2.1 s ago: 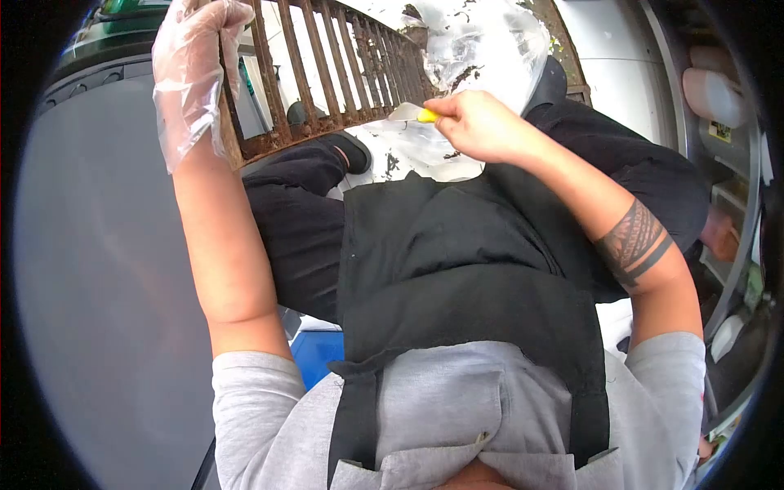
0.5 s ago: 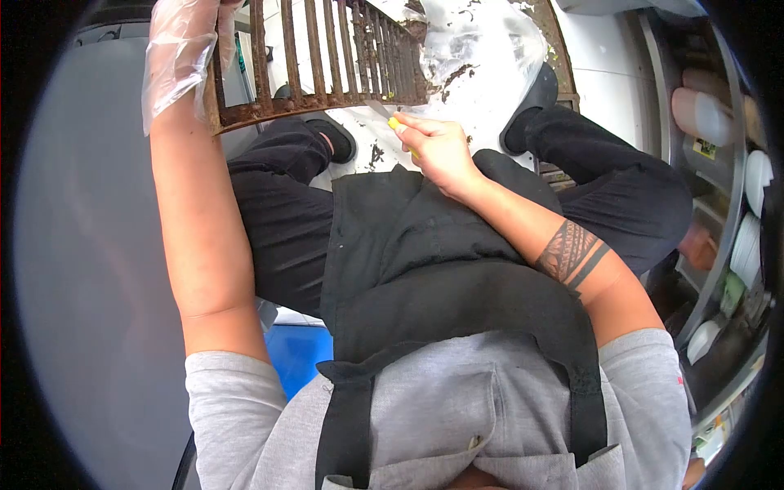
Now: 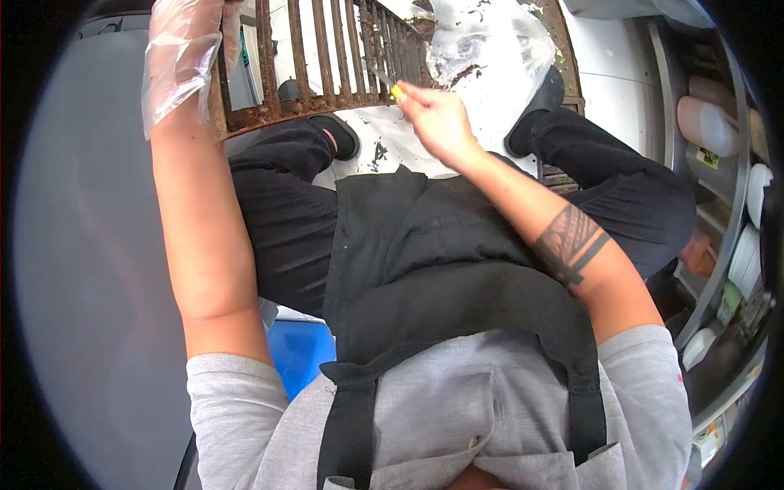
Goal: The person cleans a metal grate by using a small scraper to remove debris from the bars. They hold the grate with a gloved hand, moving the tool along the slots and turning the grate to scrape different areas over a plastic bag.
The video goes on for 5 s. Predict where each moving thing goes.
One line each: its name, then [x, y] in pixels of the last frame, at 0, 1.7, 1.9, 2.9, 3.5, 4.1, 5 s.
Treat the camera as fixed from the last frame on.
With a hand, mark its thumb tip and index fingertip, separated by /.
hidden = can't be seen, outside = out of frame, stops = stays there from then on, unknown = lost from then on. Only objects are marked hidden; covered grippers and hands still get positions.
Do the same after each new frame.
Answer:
rusty metal grate: [327, 51] [334, 42] [338, 40] [338, 46] [335, 42] [343, 46] [352, 43]
yellow-handled scraper: [396, 92] [398, 16] [414, 17] [406, 22] [393, 12] [427, 103] [437, 94]
left hand: outside [224, 1]/outside outside outside outside outside outside
right hand: [401, 97]/[400, 85] [394, 14]/[385, 16] [414, 16]/[407, 16] [407, 25]/[406, 36] [400, 28]/[413, 16] [432, 110]/[430, 117] [445, 103]/[443, 112]

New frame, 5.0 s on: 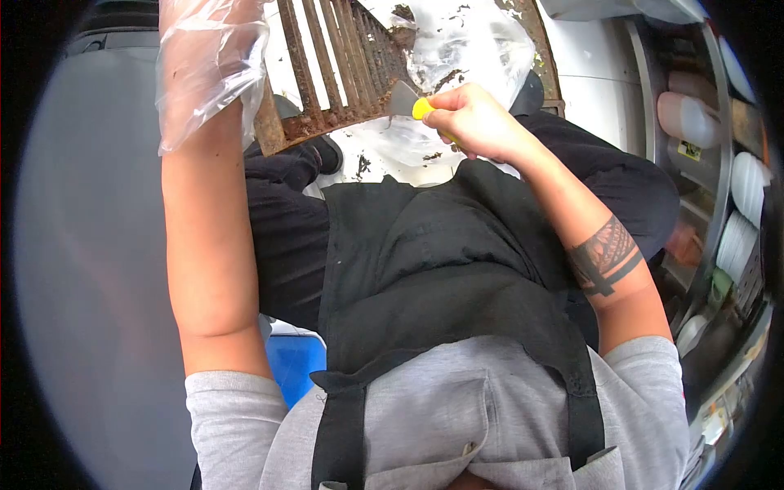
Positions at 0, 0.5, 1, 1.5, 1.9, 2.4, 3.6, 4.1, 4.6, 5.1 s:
rusty metal grate: [339, 59] [339, 53] [345, 46] [354, 41] [363, 39] [360, 38] [376, 39] [380, 36] [365, 41] [361, 37]
yellow-handled scraper: [420, 108] [407, 106] [396, 76] [396, 78] [394, 40] [403, 65] [394, 28] [400, 35] [428, 25] [393, 22]
right hand: [429, 117]/[426, 125] [415, 112]/[414, 128] [410, 85]/[414, 106] [405, 89]/[416, 104] [402, 47]/[407, 66] [411, 65]/[414, 87] [404, 31]/[401, 34] [411, 31]/[408, 30] [437, 19]/[429, 30] [393, 26]/[397, 37]

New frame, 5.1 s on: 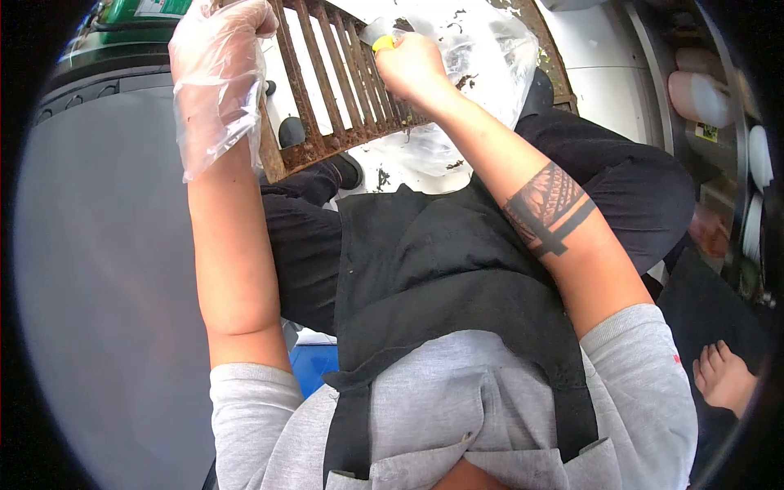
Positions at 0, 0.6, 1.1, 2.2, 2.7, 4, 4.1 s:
rusty metal grate: [341, 76] [335, 77] [332, 73] [348, 64] [336, 69] [358, 83] [356, 77]
yellow-handled scraper: [383, 43] [382, 46] [380, 32] [401, 8] [387, 24] [397, 49] [401, 69]
left hand: [270, 13]/outside [259, 25]/outside [239, 26]/outside [263, 16]/outside [250, 14]/outside [275, 18]/outside [273, 14]/outside
right hand: [384, 47]/[390, 57] [382, 56]/[393, 51] [381, 39]/[382, 28] [411, 14]/[407, 5] [411, 24]/[407, 20] [396, 44]/[396, 57] [403, 58]/[403, 74]

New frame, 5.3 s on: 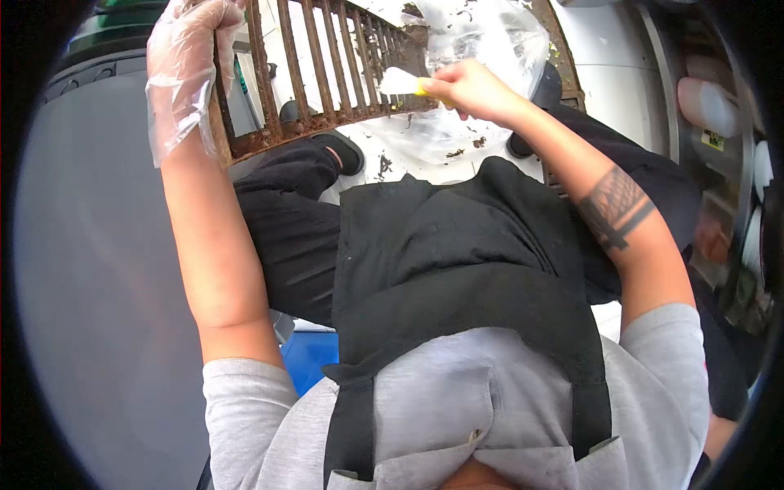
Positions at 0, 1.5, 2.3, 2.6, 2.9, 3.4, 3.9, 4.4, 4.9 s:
rusty metal grate: [328, 64] [334, 40] [329, 48] [317, 46] [316, 52] [318, 48] [322, 48] [323, 44] [334, 31]
yellow-handled scraper: [419, 86] [396, 94] [382, 104] [388, 109] [404, 95] [391, 102] [394, 99] [389, 105] [393, 133]
left hand: [237, 7]/outside [234, 8]/outside [221, 10]/outside [232, 17]/outside [225, 26]/outside [226, 20]/outside [229, 14]/outside [231, 10]/outside outside
right hand: [424, 84]/[436, 100] [400, 96]/[397, 92] [384, 105]/[395, 115] [389, 105]/[401, 123] [403, 97]/[418, 108] [394, 113]/[410, 114] [393, 104]/[411, 110] [389, 102]/[409, 118] [392, 118]/[396, 148]

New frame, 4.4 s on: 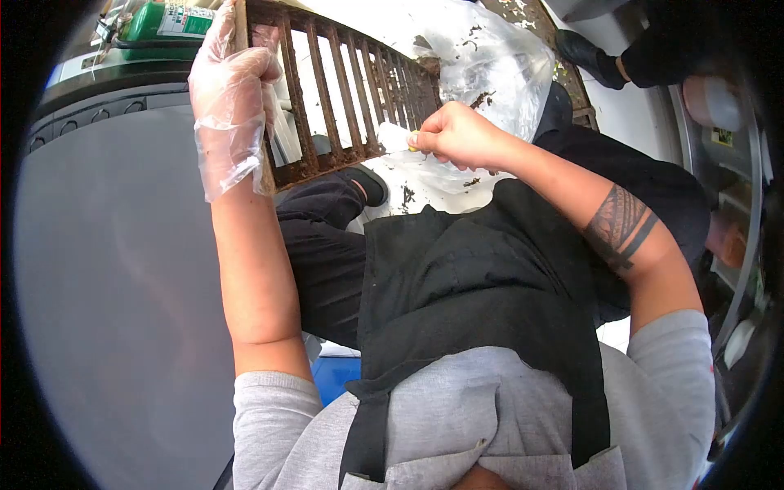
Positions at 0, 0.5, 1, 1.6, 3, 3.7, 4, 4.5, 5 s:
rusty metal grate: [350, 91] [361, 81] [354, 88] [344, 95] [359, 115] [355, 115] [349, 115] stops
yellow-handled scraper: [412, 141] [417, 167] [406, 151] [402, 132] [449, 117] [413, 117] [405, 90] [401, 94] [410, 105]
left hand: [265, 60]/[246, 2] [278, 46]/outside [273, 52]/outside [261, 89]/outside [278, 87]/[243, 7] [279, 79]/[255, 4] [264, 86]/[241, 12] [257, 70]/[232, 8] [265, 81]/[248, 15]
right hand: [411, 138]/[431, 151] [415, 153]/[421, 181] [408, 150]/[418, 177] [409, 139]/[424, 134] [457, 126]/[449, 113] [419, 133]/[418, 114] [413, 98]/[408, 87] [410, 106]/[408, 97] [419, 117]/[417, 108]

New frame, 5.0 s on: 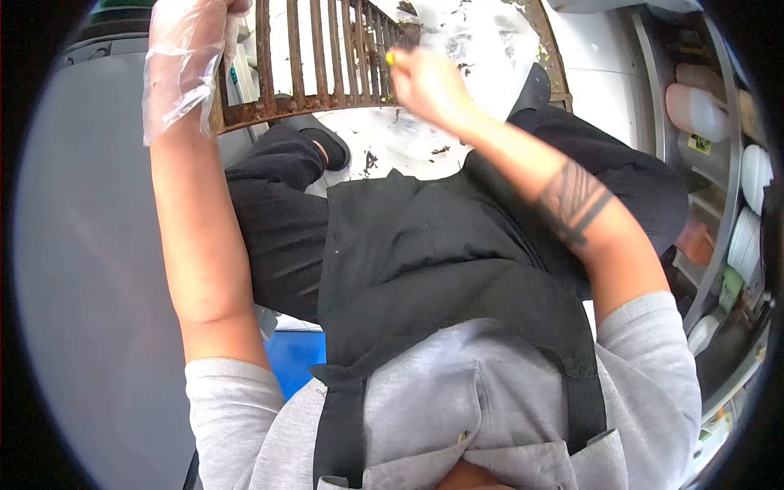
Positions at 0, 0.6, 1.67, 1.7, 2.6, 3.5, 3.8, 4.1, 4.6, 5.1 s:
rusty metal grate: [323, 49] [314, 47] [325, 43] [326, 41] [321, 41] [334, 32] [334, 39] [343, 40] [345, 37] [353, 31]
yellow-handled scraper: [390, 58] [408, 109] [405, 95] [406, 94] [395, 64] [389, 12] [417, 80] [427, 99] [419, 93] [410, 84]
right hand: [398, 70]/[396, 62] [415, 117]/[411, 101] [410, 96]/[406, 82] [412, 103]/[408, 87] [402, 72]/[397, 59] [390, 17]/[394, 14] [432, 83]/[427, 74] [443, 111]/[432, 87] [439, 106]/[429, 86] [421, 97]/[423, 92]

